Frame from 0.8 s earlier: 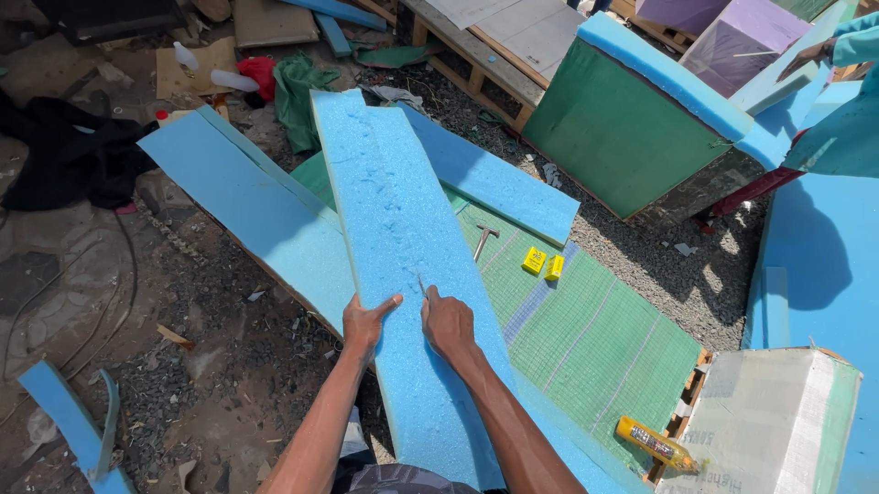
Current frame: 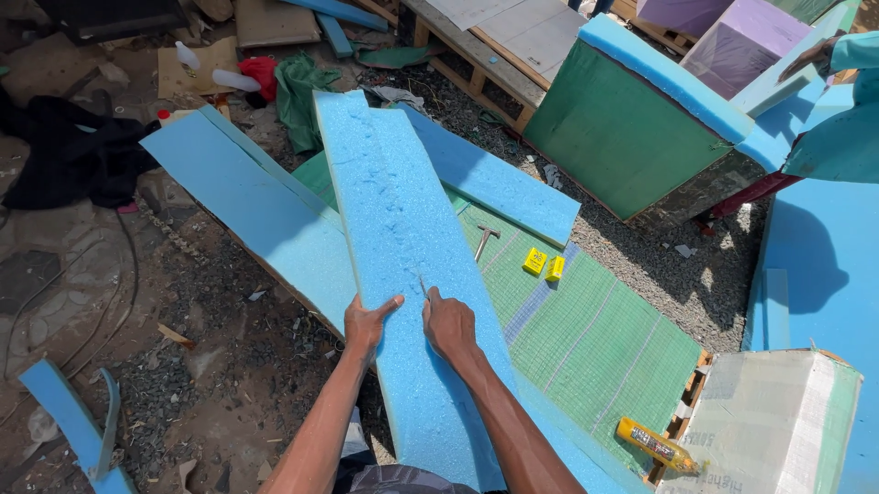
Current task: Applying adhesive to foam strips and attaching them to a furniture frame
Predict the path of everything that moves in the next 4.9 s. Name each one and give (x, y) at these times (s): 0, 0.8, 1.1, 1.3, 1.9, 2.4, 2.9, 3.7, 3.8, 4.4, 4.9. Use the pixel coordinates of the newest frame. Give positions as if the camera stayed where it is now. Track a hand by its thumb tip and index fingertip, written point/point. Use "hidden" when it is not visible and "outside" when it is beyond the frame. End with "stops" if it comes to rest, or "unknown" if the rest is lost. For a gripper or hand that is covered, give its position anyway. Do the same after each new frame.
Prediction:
long blue foam sheet: (409, 272) (407, 274) (409, 273) (410, 255) (399, 217) (408, 254) (404, 258) (395, 248) (394, 259) (413, 283) (401, 252)
long knife with yellow handle: (424, 292) (422, 293) (425, 290) (424, 272) (413, 218) (422, 270) (417, 270) (415, 299) (414, 294) (429, 312) (414, 301)
left hand: (403, 299)/(381, 304) (398, 302)/(377, 307) (399, 298)/(375, 301) (397, 277)/(373, 277) (383, 227)/(342, 217) (393, 272)/(379, 265) (387, 271)/(371, 271) (381, 267)/(362, 265) (383, 267)/(362, 265) (399, 340)/(384, 334) (392, 328)/(379, 322)
right hand: (430, 304)/(432, 300) (426, 306)/(428, 301) (428, 303)/(431, 302) (428, 283)/(433, 286) (415, 226)/(424, 234) (424, 281)/(430, 288) (418, 281)/(425, 289) (417, 314)/(424, 321) (418, 312)/(423, 316) (434, 329)/(440, 338) (420, 318)/(428, 328)

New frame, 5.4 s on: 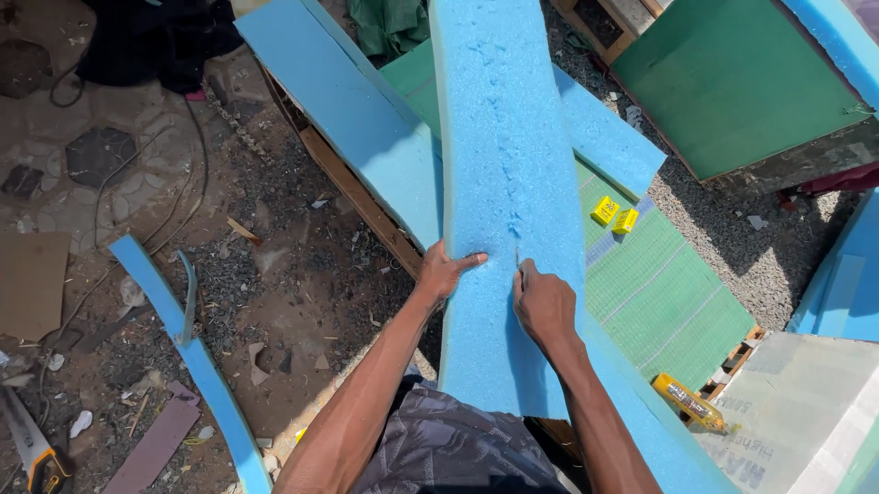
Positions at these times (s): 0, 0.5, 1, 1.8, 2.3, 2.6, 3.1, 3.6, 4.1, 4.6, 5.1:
long blue foam sheet: (511, 185) (504, 191) (507, 230) (482, 229) (479, 220) (475, 225) (471, 222) (459, 220) (469, 215) (470, 225) (465, 224)
long knife with yellow handle: (519, 263) (517, 316) (514, 308) (503, 345) (504, 349) (504, 341) (507, 356) (507, 365) (513, 373) (516, 405) (565, 478)
left hand: (490, 260)/(469, 251) (479, 252)/(452, 251) (482, 287)/(460, 279) (468, 275)/(451, 267) (459, 270)/(440, 258) (468, 289)/(436, 275) (464, 296)/(447, 291) (466, 300)/(449, 294) (465, 301)/(445, 303) (465, 309)/(419, 305) (479, 313)/(459, 310)
right hand: (523, 280)/(527, 292) (518, 329)/(524, 336) (518, 322)/(522, 331) (510, 356)/(516, 368) (506, 367)/(516, 382) (506, 355)/(516, 370) (512, 371)/(519, 383) (513, 372)/(522, 386) (514, 382)/(523, 398) (524, 421)/(533, 440) outside

